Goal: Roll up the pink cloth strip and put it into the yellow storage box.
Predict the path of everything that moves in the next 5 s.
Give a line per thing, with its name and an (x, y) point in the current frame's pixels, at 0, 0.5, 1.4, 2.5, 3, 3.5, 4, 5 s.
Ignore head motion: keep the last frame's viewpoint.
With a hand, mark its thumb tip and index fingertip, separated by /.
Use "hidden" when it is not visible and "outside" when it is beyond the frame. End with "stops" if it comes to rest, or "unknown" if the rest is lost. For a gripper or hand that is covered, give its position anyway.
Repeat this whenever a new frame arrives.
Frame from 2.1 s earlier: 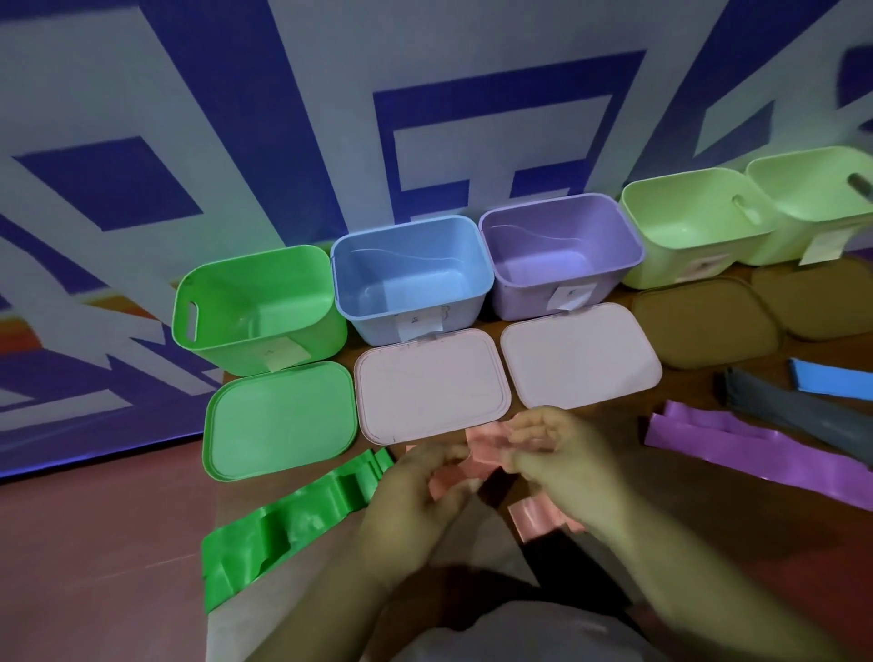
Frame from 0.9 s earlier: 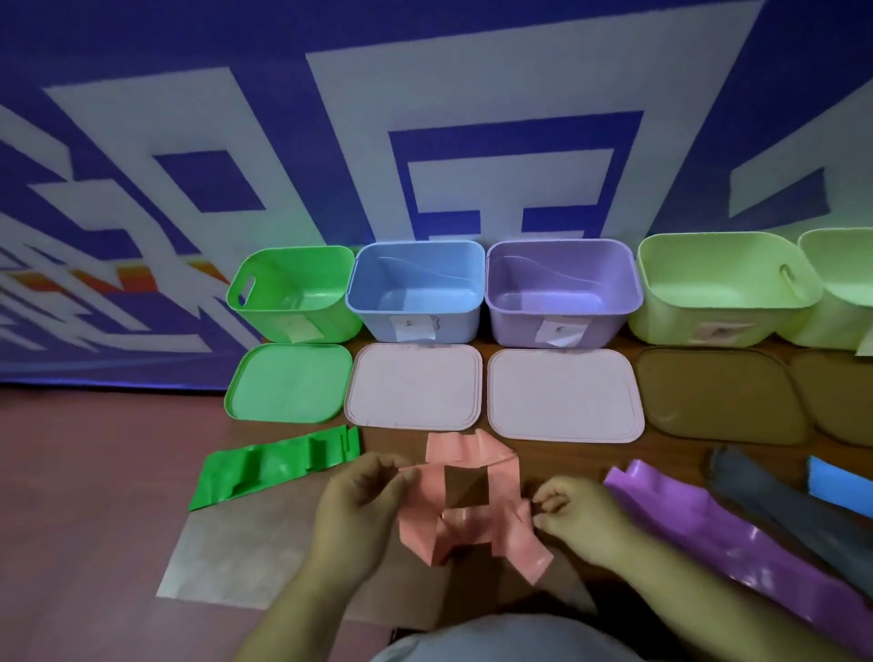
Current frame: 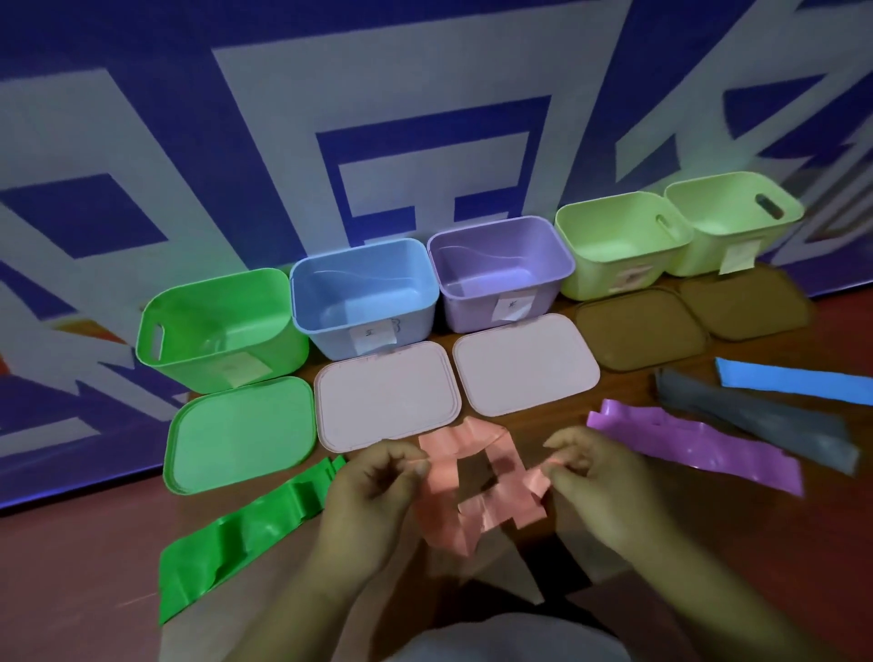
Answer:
pink cloth strip: (471, 516) (437, 437) (440, 440) (442, 417) (432, 420) (393, 468) (412, 496) (431, 492)
left hand: (421, 467)/(425, 471) (416, 417)/(421, 417) (409, 363)/(408, 349) (422, 367)/(434, 348) (415, 388)/(420, 384) (385, 443)/(390, 445) (397, 489)/(404, 490) (410, 480)/(416, 477)
right hand: (550, 474)/(547, 460) (522, 428)/(524, 412) (455, 409)/(453, 384) (455, 361)/(468, 352) (448, 381)/(450, 367) (517, 484)/(505, 478) (544, 521)/(530, 505) (517, 449)/(510, 443)

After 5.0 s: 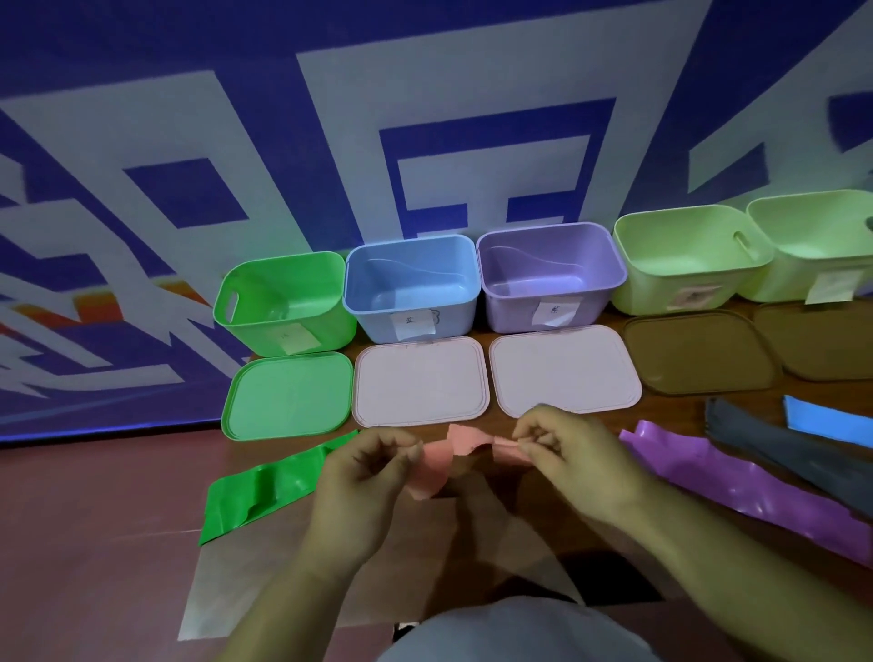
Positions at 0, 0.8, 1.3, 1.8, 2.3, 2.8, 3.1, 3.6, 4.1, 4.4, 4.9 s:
pink cloth strip: (430, 468) (410, 413) (420, 417) (436, 404) (437, 416) (448, 399) (440, 397) (447, 386) (454, 393) (453, 391) (461, 399)
pink cloth strip: (494, 445) (419, 443) (431, 427) hidden hidden hidden hidden hidden hidden hidden hidden
left hand: (413, 454)/(417, 452) (416, 356)/(420, 354) (419, 349)/(425, 341) (432, 343)/(423, 338) (422, 352)/(432, 349) (432, 349)/(429, 337) (429, 326)/(428, 324) (428, 316)/(429, 311) (436, 315)/(436, 314) (451, 341)/(451, 316) (452, 342)/(452, 319)
right hand: (524, 447)/(517, 439) (459, 372)/(442, 357) (462, 350)/(448, 335) (462, 356)/(454, 350) (466, 349)/(463, 336) (468, 339)/(469, 328) (467, 325)/(470, 308) (474, 331)/(458, 315) (473, 335)/(460, 305) (478, 332)/(468, 310) (479, 331)/(471, 310)

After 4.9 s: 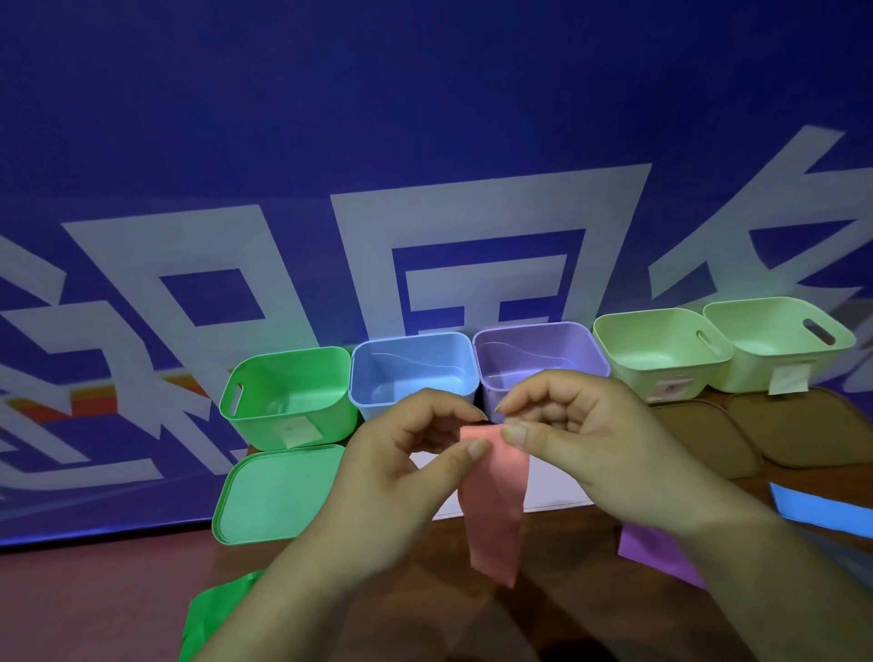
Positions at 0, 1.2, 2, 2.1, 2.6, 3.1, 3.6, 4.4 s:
pink cloth strip: (495, 494) (490, 474) (493, 465) (496, 467) (493, 458) stops
left hand: (484, 443)/(486, 423) (483, 424)/(494, 397) (490, 439)/(496, 406) (493, 441)/(497, 403) (490, 422)/(499, 406) (489, 423)/(487, 395) (492, 433)/(494, 402) (485, 425)/(485, 405)
right hand: (504, 432)/(499, 414) (498, 431)/(499, 407) (508, 433)/(512, 408) (509, 433)/(515, 406) (506, 427)/(513, 403) (507, 411)/(514, 396) (512, 404)/(512, 396) (508, 405)/(506, 415)

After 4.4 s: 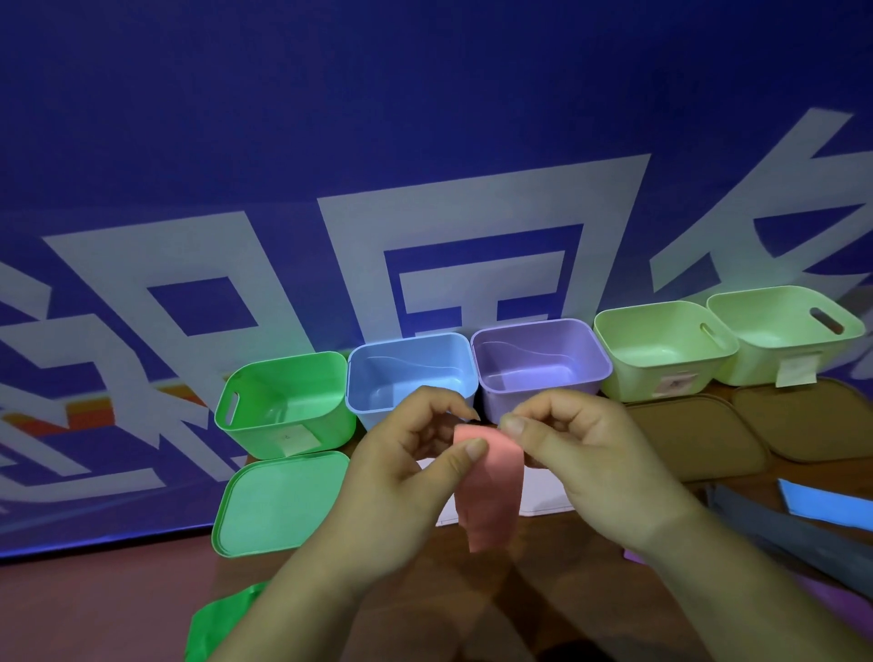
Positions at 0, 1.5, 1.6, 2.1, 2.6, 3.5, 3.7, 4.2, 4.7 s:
pink cloth strip: (490, 482) (488, 487) (489, 487) (497, 499) (499, 505) (502, 523) (507, 511) (516, 523) (506, 502)
left hand: (479, 444)/(478, 423) (476, 438)/(482, 427) (476, 438)/(482, 428) (493, 448)/(489, 427) (501, 462)/(495, 430) (503, 455)/(492, 435) (503, 449)/(495, 440) (510, 479)/(504, 437) (499, 468)/(495, 423)
right hand: (503, 422)/(501, 433) (506, 437)/(498, 415) (506, 443)/(503, 419) (504, 458)/(503, 423) (520, 452)/(510, 424) (511, 482)/(518, 434) (517, 479)/(520, 438) (536, 459)/(522, 439) (521, 473)/(518, 426)

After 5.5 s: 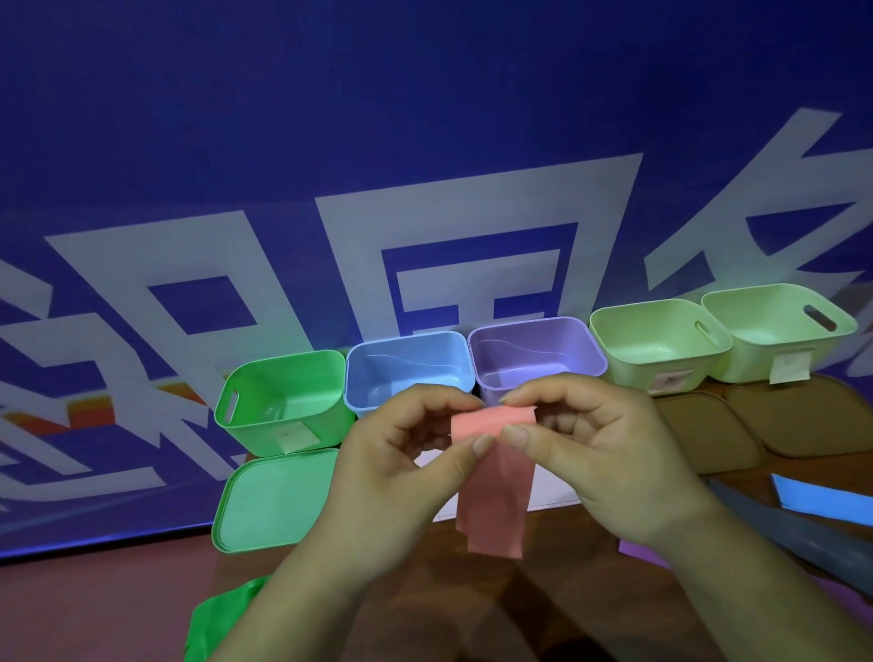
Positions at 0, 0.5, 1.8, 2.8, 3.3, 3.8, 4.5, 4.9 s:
pink cloth strip: (495, 475) (488, 455) (488, 448) (482, 456) (485, 454) (480, 454) (481, 444) (488, 446)
left hand: (489, 439)/(484, 405) (486, 431)/(480, 398) (486, 433)/(480, 395) (483, 420)/(480, 393) (483, 430)/(481, 389) (476, 424)/(473, 386) (483, 415)/(475, 392) (480, 429)/(477, 390)
right hand: (509, 435)/(502, 399) (505, 417)/(498, 394) (505, 416)/(500, 386) (496, 431)/(493, 390) (507, 414)/(496, 392) (489, 427)/(491, 388) (495, 427)/(493, 384) (505, 419)/(496, 388)

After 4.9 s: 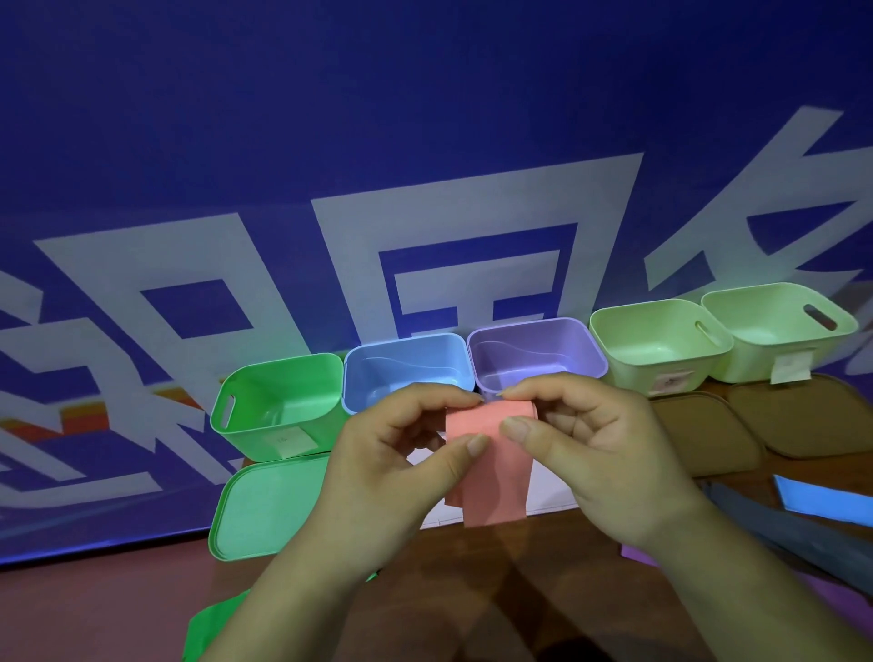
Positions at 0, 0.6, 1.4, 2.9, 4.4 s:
pink cloth strip: (492, 459) (489, 465) (488, 455) (484, 455) (483, 434)
right hand: (509, 430)/(500, 398) (507, 436)/(499, 399) (505, 439)/(502, 396) (499, 447)/(496, 404) (503, 455)/(500, 407)

